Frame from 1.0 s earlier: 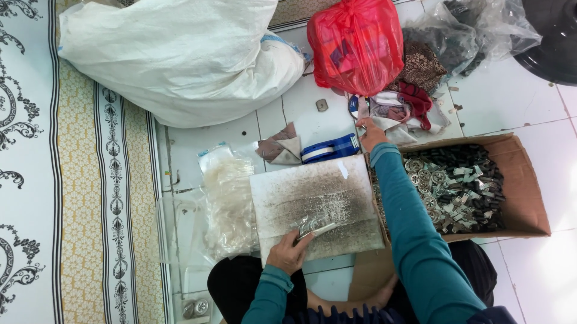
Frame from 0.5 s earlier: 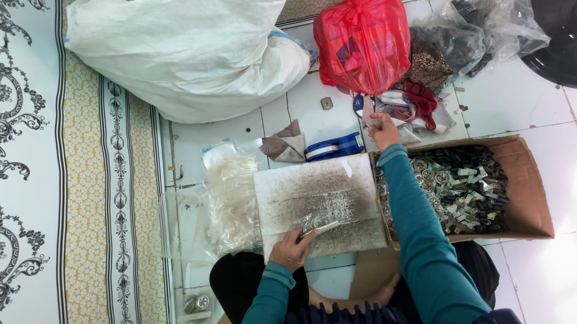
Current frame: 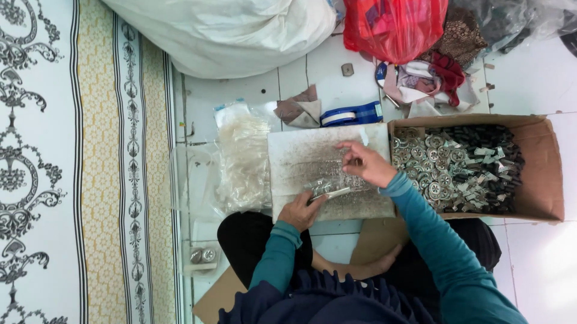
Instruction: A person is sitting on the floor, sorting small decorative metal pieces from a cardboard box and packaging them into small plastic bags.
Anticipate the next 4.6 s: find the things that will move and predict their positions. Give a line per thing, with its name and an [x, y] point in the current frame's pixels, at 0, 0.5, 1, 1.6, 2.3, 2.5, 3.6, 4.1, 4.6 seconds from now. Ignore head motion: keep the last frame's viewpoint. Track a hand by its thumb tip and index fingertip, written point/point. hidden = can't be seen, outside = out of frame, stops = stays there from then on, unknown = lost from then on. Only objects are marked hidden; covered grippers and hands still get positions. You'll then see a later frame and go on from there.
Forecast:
small plastic packet of metal pieces: [328, 191] [318, 192] [317, 194] [322, 194] [256, 228] [204, 254] [189, 276] [184, 277] [199, 272]
left hand: [316, 203]/[326, 196] [319, 205]/[325, 198] [320, 205]/[324, 199] [318, 203]/[325, 197] [262, 214]/[266, 207] [207, 241]/[208, 231] [210, 264]/[194, 270] [203, 270]/[176, 276] [281, 208]/[286, 198]
right hand: [345, 167]/[337, 145] [334, 191]/[319, 174] [333, 192]/[318, 167] [332, 193]/[334, 167] [279, 214]/[273, 212] [234, 235]/[229, 233] [214, 270]/[203, 261] [211, 270]/[195, 266] [317, 207]/[310, 196]

